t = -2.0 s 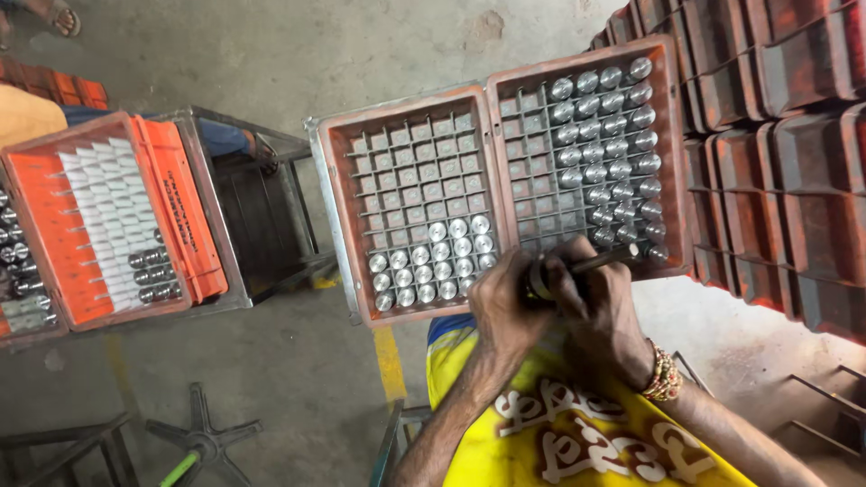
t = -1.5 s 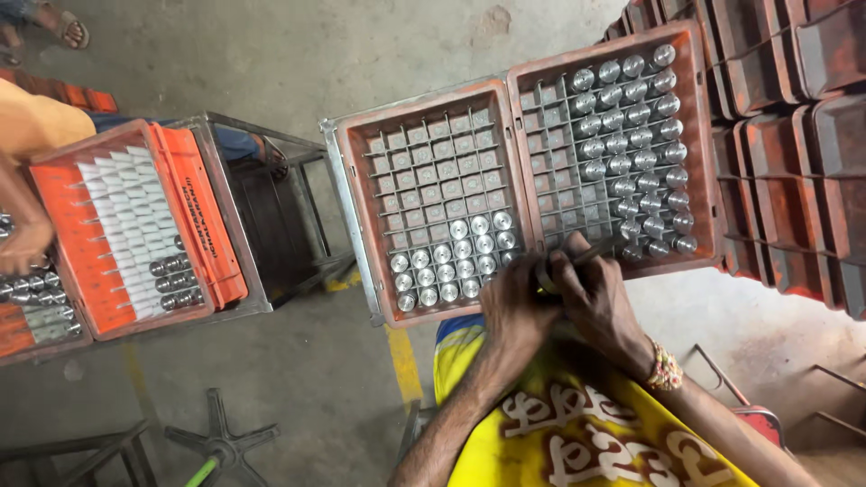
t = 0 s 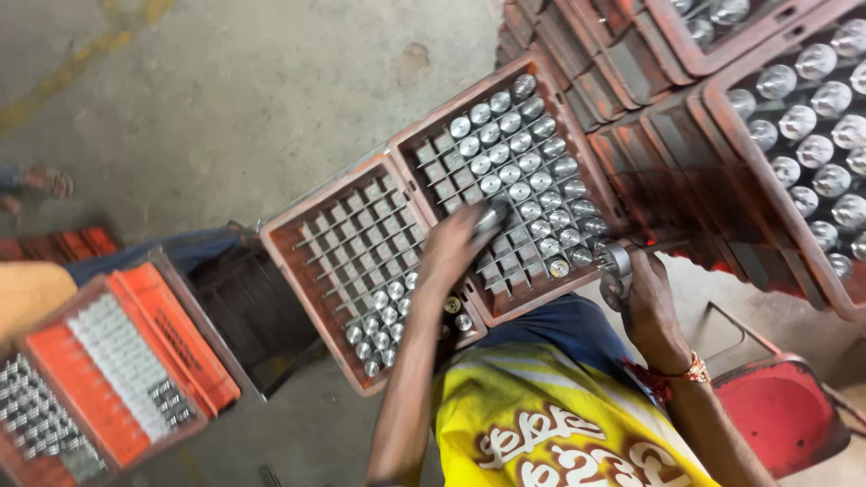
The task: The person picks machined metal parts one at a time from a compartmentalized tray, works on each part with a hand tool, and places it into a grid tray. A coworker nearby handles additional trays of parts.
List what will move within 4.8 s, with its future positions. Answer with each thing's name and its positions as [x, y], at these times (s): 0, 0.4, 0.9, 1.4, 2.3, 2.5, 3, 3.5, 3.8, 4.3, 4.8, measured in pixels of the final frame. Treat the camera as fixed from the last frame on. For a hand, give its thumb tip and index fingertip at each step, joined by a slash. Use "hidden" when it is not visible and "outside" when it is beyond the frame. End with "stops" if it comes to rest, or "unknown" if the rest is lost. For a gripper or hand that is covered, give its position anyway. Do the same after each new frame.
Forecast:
metal hand tool with round head and rod handle: [616, 265] [543, 289] [490, 329] [491, 330] [622, 273] [632, 284] [570, 264] [544, 278] stops
machined silver cylindrical part: [487, 221] [472, 316] [481, 344] [470, 347] [363, 308] stops
machined silver cylindrical part: [490, 184] [490, 184] [490, 184] [490, 184] [490, 184] [490, 182] [450, 331] [418, 422] [419, 424] [403, 439] [414, 462]
left hand: [490, 236]/[483, 213] [498, 292]/[479, 308] [512, 341]/[507, 333] [477, 359]/[475, 328] [495, 213]/[482, 182] [483, 183]/[492, 167] [490, 302]/[471, 321] [488, 358]/[462, 377] [486, 361]/[457, 386] [410, 424]/[467, 387] [415, 422]/[471, 407]
right hand: [633, 246]/[610, 258] [537, 274]/[530, 277] [477, 332]/[486, 328] [500, 299]/[499, 308] [639, 249]/[621, 260] [648, 262]/[626, 273] [583, 251]/[569, 256] [548, 266]/[538, 267] [554, 271]/[542, 262] [548, 270]/[540, 275] [544, 268]/[540, 273]

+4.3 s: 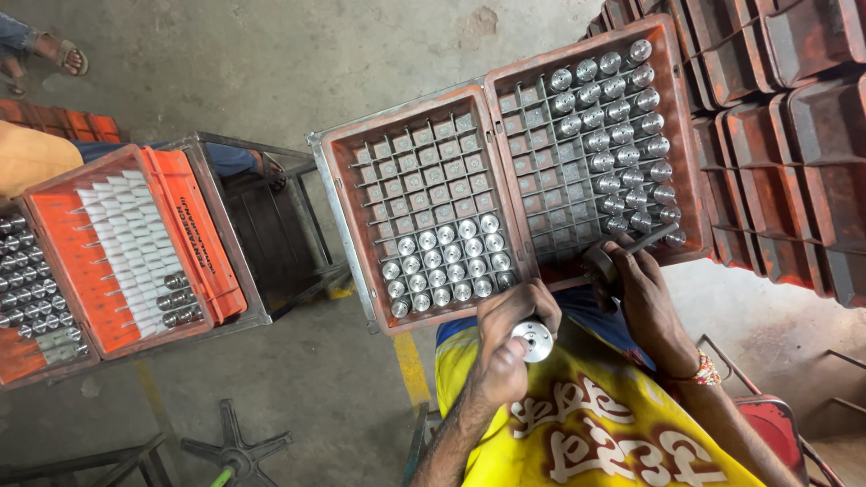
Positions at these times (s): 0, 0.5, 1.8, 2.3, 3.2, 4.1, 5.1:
metal hand tool with round head and rod handle: [606, 260] [607, 258] [576, 265] [712, 239] [714, 275] [564, 275] [575, 300]
machined silver cylindrical part: [532, 341] [543, 366] [490, 292] [386, 251] stops
machined silver cylindrical part: [570, 126] [570, 126] [570, 126] [570, 126] [557, 131] [548, 290] [551, 310]
left hand: [508, 341]/[545, 328] [515, 339]/[549, 347] [504, 295]/[502, 279] [382, 264]/[383, 242] [542, 130]/[545, 114] [578, 294]/[571, 281] [561, 328]/[563, 300]
right hand: [615, 246]/[601, 251] [612, 243]/[601, 249] [583, 243]/[574, 253] [745, 222]/[722, 223] [742, 257]/[717, 262] [556, 270]/[559, 273] [578, 286]/[568, 290]

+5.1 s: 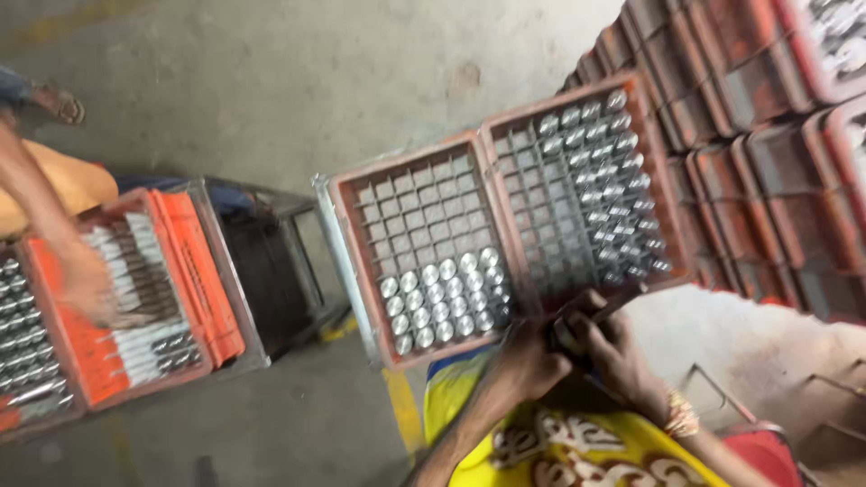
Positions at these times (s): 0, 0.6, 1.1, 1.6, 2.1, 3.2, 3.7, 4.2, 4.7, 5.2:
metal hand tool with round head and rod handle: [574, 329] [558, 316] [595, 329] [588, 318] [606, 320] [678, 324] [675, 315] [601, 307] [558, 324] [742, 236]
machined silver cylindrical part: [555, 338] [530, 333] [586, 329] [570, 325] [576, 330] [381, 269] stops
machined silver cylindrical part: [552, 145] [552, 145] [552, 145] [552, 145] [552, 145] [552, 145] [539, 166] [558, 322] [545, 334] [401, 261]
left hand: [564, 357]/[563, 330] [521, 351]/[516, 326] [589, 367]/[590, 345] [580, 358]/[562, 317] [575, 367]/[566, 332] [517, 195]/[505, 171] [517, 152]/[514, 156] [578, 325]/[561, 305] [565, 348]/[549, 287] [407, 278]/[392, 250]
right hand: [576, 315]/[567, 320] [557, 304]/[545, 307] [587, 313]/[593, 329] [589, 294]/[584, 305] [626, 287]/[612, 292] [697, 309]/[675, 309] [690, 297]/[664, 306] [601, 295]/[590, 302] [552, 325]/[550, 321] [778, 219]/[749, 233]

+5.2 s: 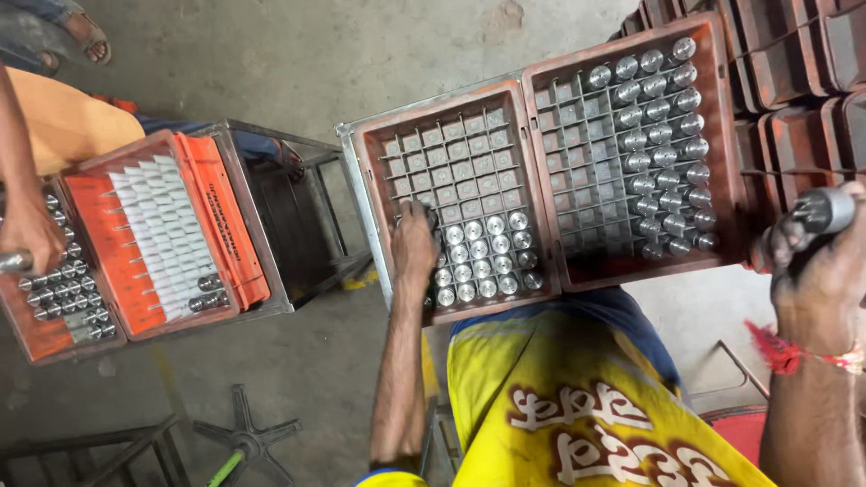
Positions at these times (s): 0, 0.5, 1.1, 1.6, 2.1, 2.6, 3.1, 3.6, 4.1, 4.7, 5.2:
metal hand tool with round head and rod handle: [820, 214] [710, 287] [749, 284] [638, 277] [586, 286] [584, 269] [782, 230] [720, 256] [718, 315] [722, 299] [608, 292]
machined silver cylindrical part: [599, 76] [599, 76] [593, 86] [582, 293] [569, 303] [564, 287] [513, 289] [440, 218] [448, 217] stops
machined silver cylindrical part: [653, 250] [653, 250] [653, 250] [653, 250] [653, 250] [653, 250] [653, 250] [653, 250] [653, 250] [564, 262] [587, 303]
left hand: [431, 235]/[417, 205] [523, 166]/[508, 146] [568, 97]/[585, 61] [609, 296]/[588, 295] [594, 298]/[588, 293] [579, 309]/[556, 257] [519, 300]/[495, 259] [432, 237]/[429, 200] [604, 275]/[617, 252] [585, 284]/[581, 267] [604, 300]/[598, 290]
right hand: outside/[830, 210] [730, 269]/[715, 276] [774, 269]/[753, 268] [649, 255]/[645, 238] [577, 278]/[590, 288] [585, 254]/[577, 260] [700, 227]/[684, 237] [752, 235]/[721, 245] [733, 303]/[706, 305] [745, 287]/[712, 288] [600, 288]/[594, 283]

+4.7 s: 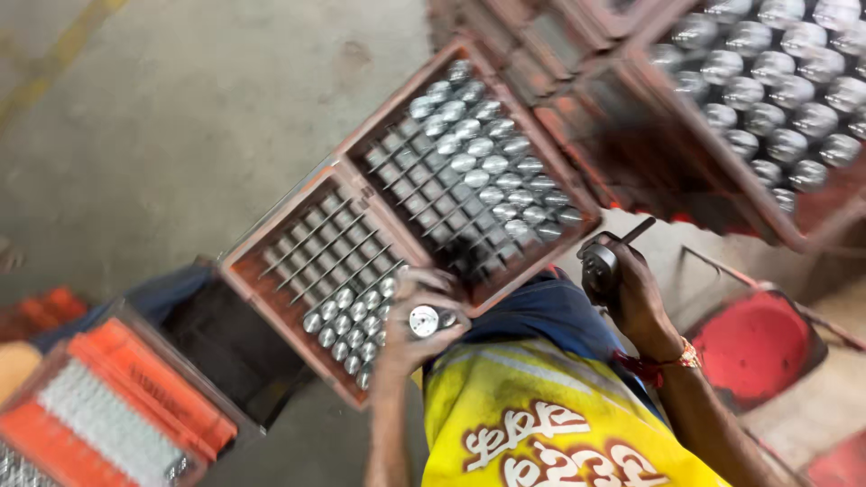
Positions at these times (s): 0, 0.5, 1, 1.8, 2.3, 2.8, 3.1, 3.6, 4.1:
metal hand tool with round head and rod handle: [604, 261] [479, 323] [527, 251] [609, 256] [607, 240] [590, 250] [586, 253] [516, 290] [494, 304]
machined silver cylindrical part: [424, 321] [464, 344] [442, 327] [357, 278] stops
machined silver cylindrical part: [517, 229] [517, 229] [517, 229] [517, 229] [517, 229] [514, 226] [501, 243] [485, 310] [478, 332]
left hand: [466, 318]/[456, 304] [486, 326]/[478, 319] [454, 324]/[440, 308] [367, 274]/[364, 276] [365, 299]/[359, 275] [510, 247]/[513, 224] [501, 255]/[500, 234] [506, 298]/[491, 290] [504, 317]/[491, 302]
right hand: [616, 242]/[591, 254] [469, 325]/[469, 317] [522, 261]/[520, 256] [622, 242]/[598, 247] [615, 221]/[602, 235] [598, 221]/[586, 250] [604, 232]/[586, 260] [516, 279]/[505, 280] [491, 297]/[484, 292]

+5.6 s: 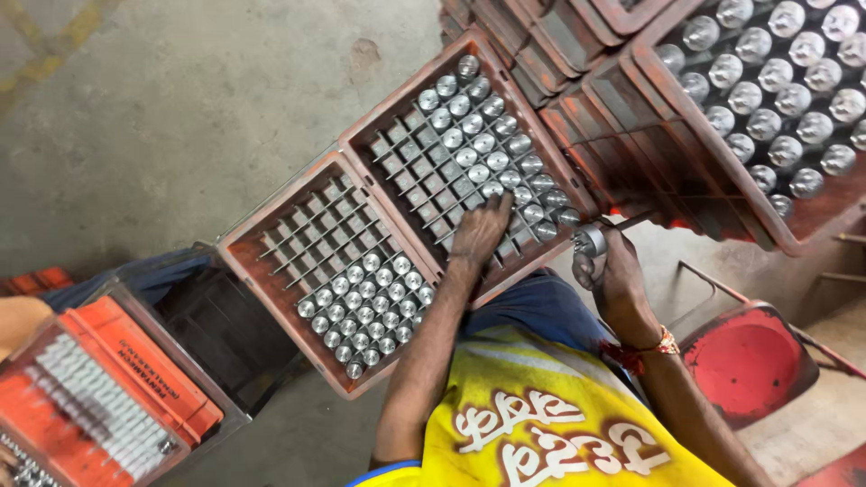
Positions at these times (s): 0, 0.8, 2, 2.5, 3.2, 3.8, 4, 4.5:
metal hand tool with round head and rod handle: [590, 243] [481, 306] [606, 261] [583, 233] [480, 292] [465, 297] [484, 268] [611, 210]
machined silver cylindrical part: [503, 206] [465, 322] [387, 246] [387, 246] [387, 246] [387, 246] [387, 246] hidden
machined silver cylindrical part: [491, 189] [491, 189] [491, 189] [462, 219] [447, 311] [459, 309] [449, 296] [390, 224]
left hand: [491, 206]/[500, 196] [484, 301]/[467, 306] [483, 233]/[471, 209] [467, 230]/[454, 210] [464, 310]/[454, 300] [477, 316]/[462, 295] [461, 301]/[451, 282] [400, 217]/[391, 212]
right hand: [603, 227]/[579, 240] [477, 307]/[472, 290] [619, 244]/[600, 257] [593, 209]/[580, 233] [476, 287]/[476, 290] [456, 296]/[458, 297] [485, 248]/[483, 255] [628, 185]/[603, 201]

